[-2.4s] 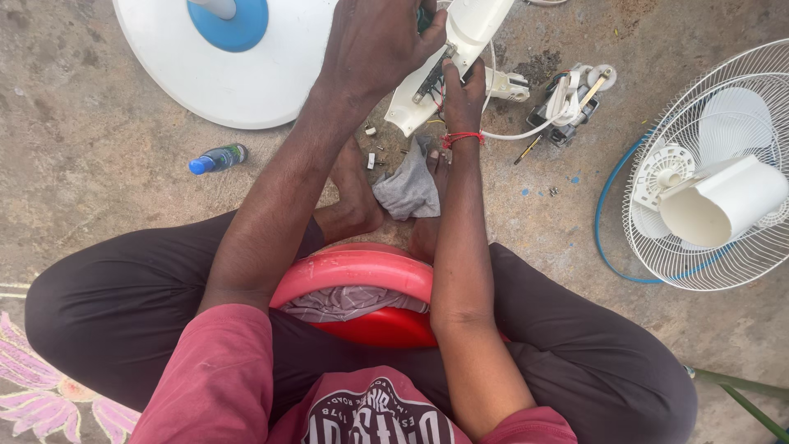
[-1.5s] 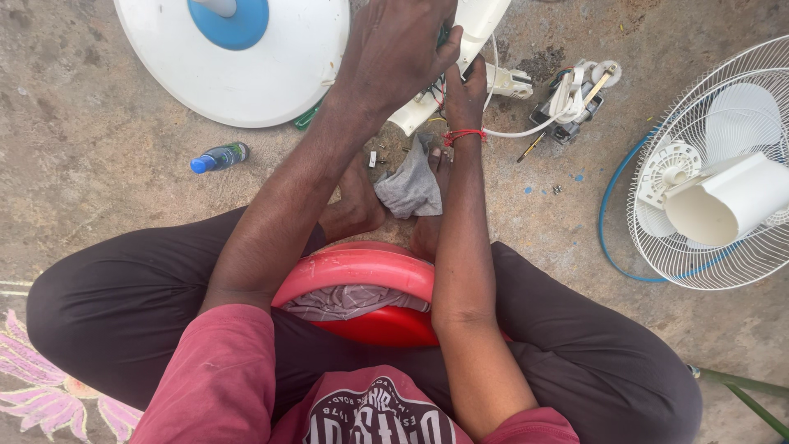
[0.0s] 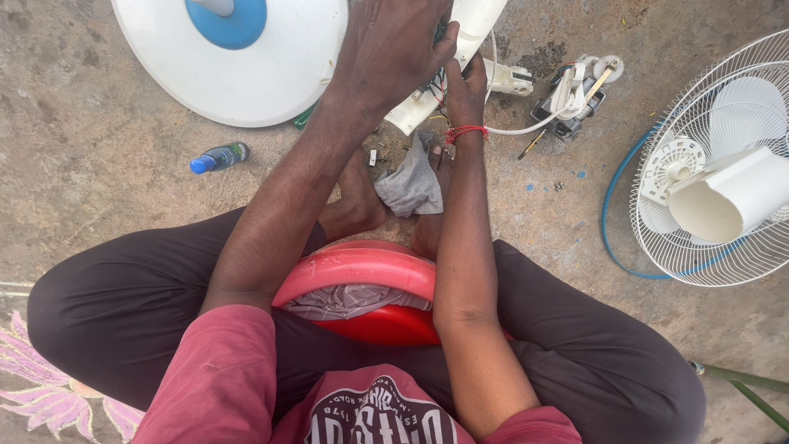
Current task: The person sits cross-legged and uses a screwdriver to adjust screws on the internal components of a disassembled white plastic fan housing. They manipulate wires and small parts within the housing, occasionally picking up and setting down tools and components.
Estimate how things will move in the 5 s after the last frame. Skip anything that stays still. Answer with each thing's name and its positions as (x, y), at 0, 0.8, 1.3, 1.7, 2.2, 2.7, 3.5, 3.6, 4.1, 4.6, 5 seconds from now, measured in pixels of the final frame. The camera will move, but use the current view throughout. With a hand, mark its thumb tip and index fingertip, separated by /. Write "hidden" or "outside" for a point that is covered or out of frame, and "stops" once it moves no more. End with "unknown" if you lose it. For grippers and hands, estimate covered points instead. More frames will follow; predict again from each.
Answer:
white plastic fan housing cover with switch: (464, 39) (499, 33) (502, 33) (504, 33) (502, 34) (501, 34) (476, 41) (470, 49) (469, 60) (466, 56) (474, 53)
green-handled screwdriver with yellow shaft: (440, 32) (437, 42) (437, 42) (440, 46) (439, 46) (442, 49) (428, 17) (420, 3) (405, 16) (411, 55) (414, 75)
left hand: (451, 26)/(434, 15) (450, 41)/(430, 33) (451, 38)/(431, 28) (453, 40)/(435, 30) (452, 41)/(435, 34) (453, 45)/(433, 40) (428, 12)/(408, 1) outside/(376, 10) outside/(375, 7) unknown
right hand: (446, 56)/(450, 46) (484, 50)/(485, 50) (492, 48)/(494, 47) (489, 49)/(492, 49) (488, 49)/(489, 50) (487, 48)/(490, 49) (470, 55)/(506, 40) (460, 65)/(496, 51) (482, 53)/(487, 34) (474, 50)/(478, 46) (454, 75)/(458, 68)

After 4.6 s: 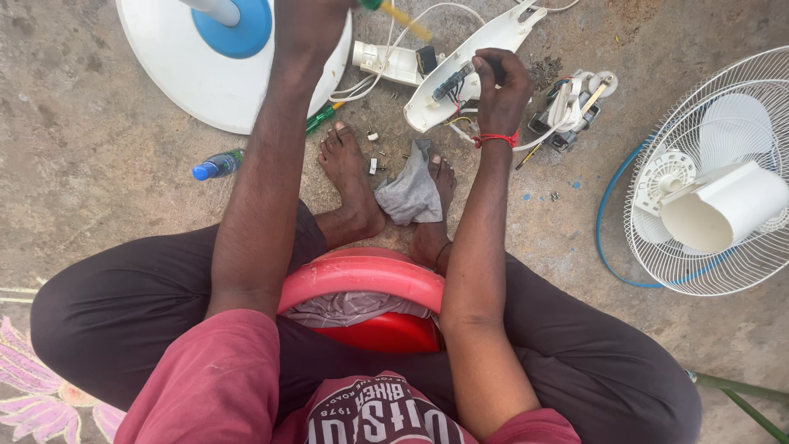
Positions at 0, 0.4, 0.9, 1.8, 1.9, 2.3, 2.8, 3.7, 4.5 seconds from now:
white plastic fan housing cover with switch: (469, 64) (475, 62) (475, 65) (467, 29) (462, 28) (460, 24) (457, 19) (458, 18) (461, 14)
green-handled screwdriver with yellow shaft: (415, 61) (416, 81) (410, 98) (407, 47) (407, 43) (403, 46) stops
right hand: (476, 58)/(480, 54) (456, 81)/(460, 75) (456, 89)/(458, 83) (458, 66)/(463, 62) (447, 72)/(454, 63) (440, 75)/(441, 63) (445, 60)/(448, 53) (442, 59)/(445, 53) (441, 61)/(452, 54)

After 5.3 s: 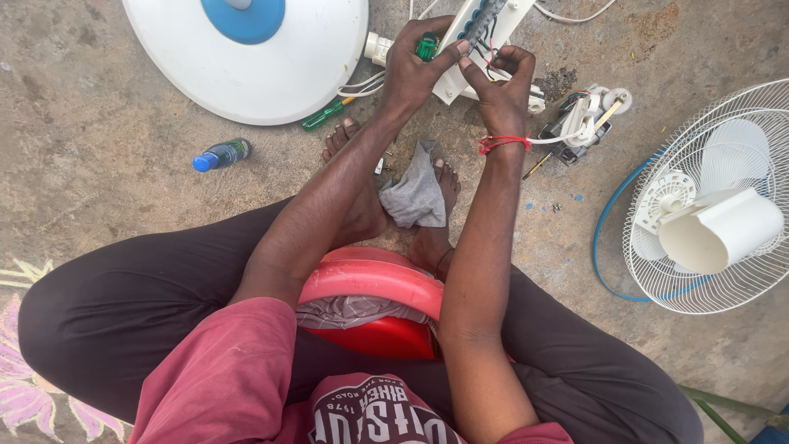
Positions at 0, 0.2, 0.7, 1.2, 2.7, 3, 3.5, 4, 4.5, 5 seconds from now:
white plastic fan housing cover with switch: (488, 25) (490, 25) (493, 24) (492, 30) (501, 38) (497, 39) stops
green-handled screwdriver with yellow shaft: (425, 51) (427, 51) (426, 50) (421, 59) (441, 33) (442, 35) (440, 36) (439, 34) (442, 22) (461, 24)
left hand: (462, 50)/(454, 23) (463, 52)/(455, 25) (461, 53)/(453, 27) (464, 54)/(458, 32) outside/(460, 27) outside/(467, 33) outside/(459, 38) outside/(462, 40) (483, 16)/(479, 35) (476, 48)/(480, 36)
right hand: (465, 66)/(502, 53) (464, 66)/(498, 52) (466, 67)/(495, 53) (525, 41)/(503, 47) (483, 47)/(477, 54) (477, 45)/(471, 55) (475, 48)/(469, 54) (475, 47)/(468, 58) (475, 48)/(467, 59) (470, 51)/(463, 59)

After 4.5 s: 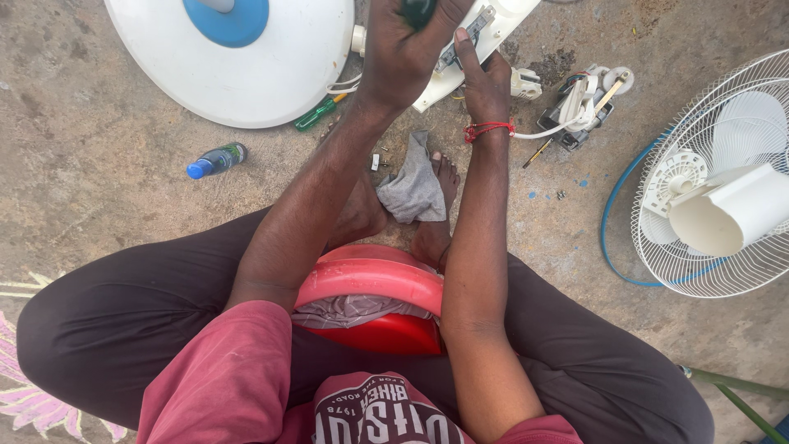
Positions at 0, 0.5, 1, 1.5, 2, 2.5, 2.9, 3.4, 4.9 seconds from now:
white plastic fan housing cover with switch: (483, 30) (484, 29) (482, 33) (488, 46) (488, 32) (493, 42) (490, 30) (503, 29) (578, 37)
green-handled screwdriver with yellow shaft: (418, 15) (437, 15) (458, 29) (473, 12) (467, 28) (479, 6) (463, 26) (489, 78) (411, 155)
grey cloth rag: (412, 187) (412, 187) (412, 187) (412, 187) (412, 187) (412, 187) (412, 187) (412, 187) (416, 155)
left hand: (458, 5)/(458, 25) (454, 39)/(460, 25) (460, 10)/(473, 6) (483, 36)/(482, 15) (476, 24)/(479, 2) (480, 33)/(483, 1) (470, 11)/(479, 0) (468, 19)/outside (422, 177)/(402, 166)
right hand: (463, 38)/(457, 49) (457, 41)/(453, 50) (456, 44)/(453, 58) (465, 47)/(466, 55) (467, 45)/(473, 46) (468, 47)/(474, 49) (466, 45)/(476, 42) (477, 39)/(477, 33) (503, 41)/(546, 26)

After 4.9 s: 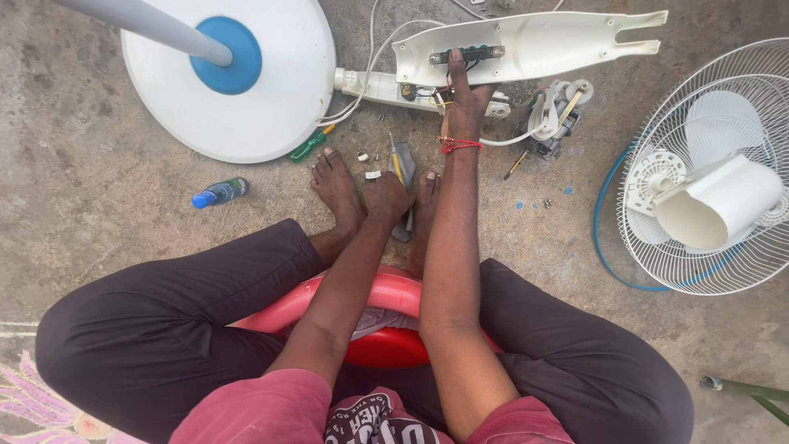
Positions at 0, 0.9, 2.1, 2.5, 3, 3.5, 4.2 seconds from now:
white plastic fan housing cover with switch: (524, 47) (528, 52) (548, 69) (549, 69) (555, 68) stops
green-handled screwdriver with yellow shaft: (398, 173) (373, 137) (411, 77) (410, 80) (408, 82) (415, 79) (414, 79)
grey cloth rag: (403, 173) (385, 165) (380, 154) stops
left hand: (410, 192)/(391, 183) (391, 120)/(376, 121) (403, 94)/(408, 75) (404, 93)/(409, 76) (408, 92)/(411, 76) (400, 106)/(411, 78) (388, 105)/(411, 77)
right hand: (457, 57)/(497, 43) (465, 59)/(496, 46) (472, 60)/(502, 46) (472, 61)/(497, 44) (475, 60)/(495, 43) (479, 62)/(491, 55) (476, 64)/(486, 61)

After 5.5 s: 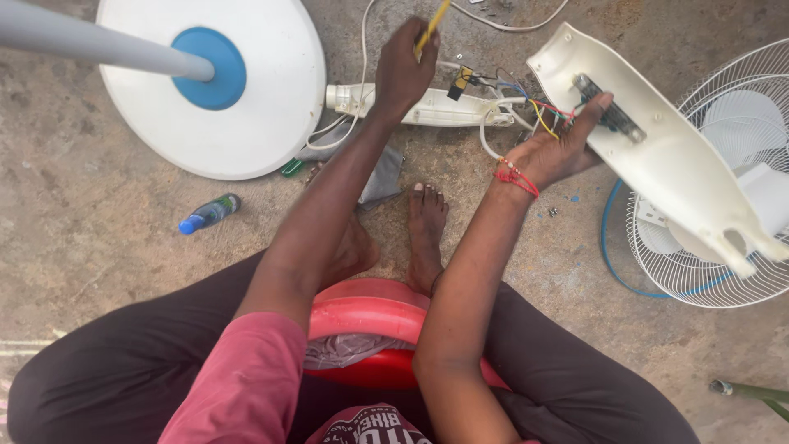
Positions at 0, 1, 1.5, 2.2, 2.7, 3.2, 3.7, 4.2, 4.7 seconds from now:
white plastic fan housing cover with switch: (647, 142) (565, 55) (437, 29) (433, 43) (434, 45) (429, 43) (428, 44) (426, 43) (422, 43)
green-handled screwdriver with yellow shaft: (424, 39) outside (386, 48) (396, 59) stops
left hand: (433, 44)/(432, 39) (422, 5)/(419, 0) (411, 70)/(411, 59) (415, 67)/(417, 58) (418, 70)/(416, 62) (415, 73)/(413, 62) (413, 74)/(411, 66) (413, 73)/(409, 64) (413, 67)/(406, 60)
right hand: (604, 105)/(625, 111) (474, 73)/(505, 59) (399, 95)/(422, 60) (401, 106)/(426, 65) (401, 108)/(428, 67) (400, 111)/(430, 65) stops

